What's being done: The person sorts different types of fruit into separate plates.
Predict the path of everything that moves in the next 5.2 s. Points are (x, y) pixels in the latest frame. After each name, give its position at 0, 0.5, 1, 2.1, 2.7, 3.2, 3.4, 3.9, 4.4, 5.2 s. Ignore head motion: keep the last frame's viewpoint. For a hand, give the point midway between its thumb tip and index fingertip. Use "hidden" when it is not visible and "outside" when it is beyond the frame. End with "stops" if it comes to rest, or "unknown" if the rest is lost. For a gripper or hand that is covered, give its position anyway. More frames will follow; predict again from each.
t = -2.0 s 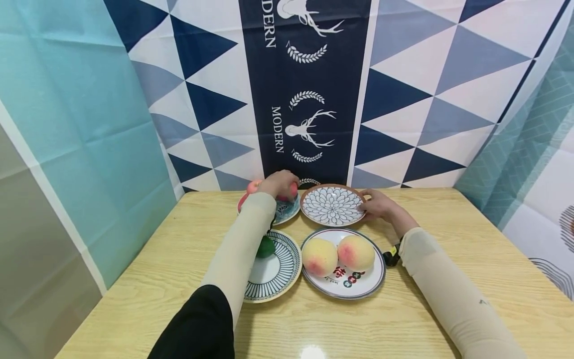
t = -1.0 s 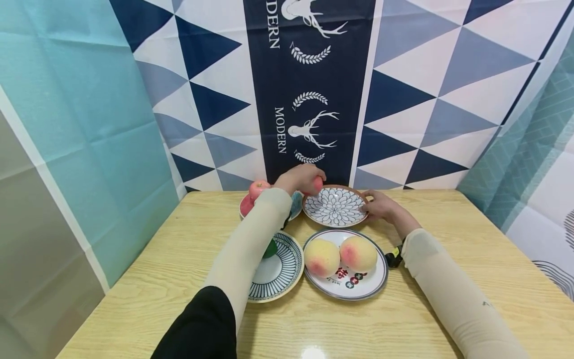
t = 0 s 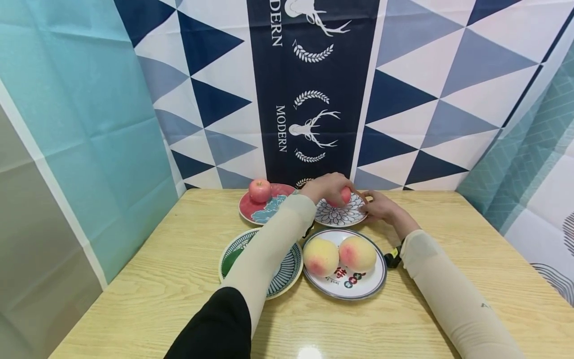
left hand: (359, 200) (360, 203) (360, 204) (358, 193) (346, 182) (325, 179) (315, 179) (295, 179) (285, 184) (279, 192)

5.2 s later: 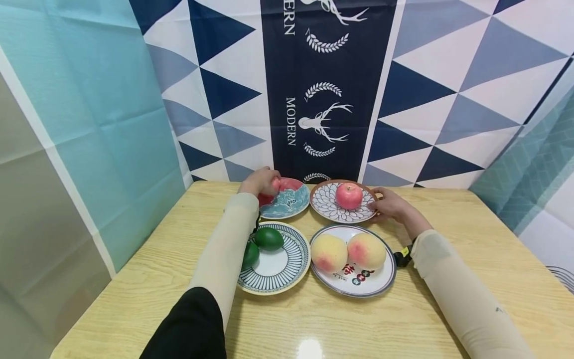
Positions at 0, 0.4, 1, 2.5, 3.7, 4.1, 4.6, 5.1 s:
red apple: (271, 185) (272, 185) (272, 186) (286, 178) (326, 187) (329, 190) (328, 193) (333, 196)
left hand: (287, 187) (286, 188) (286, 189) (303, 182) (342, 192) (345, 195) (345, 196) (351, 199)

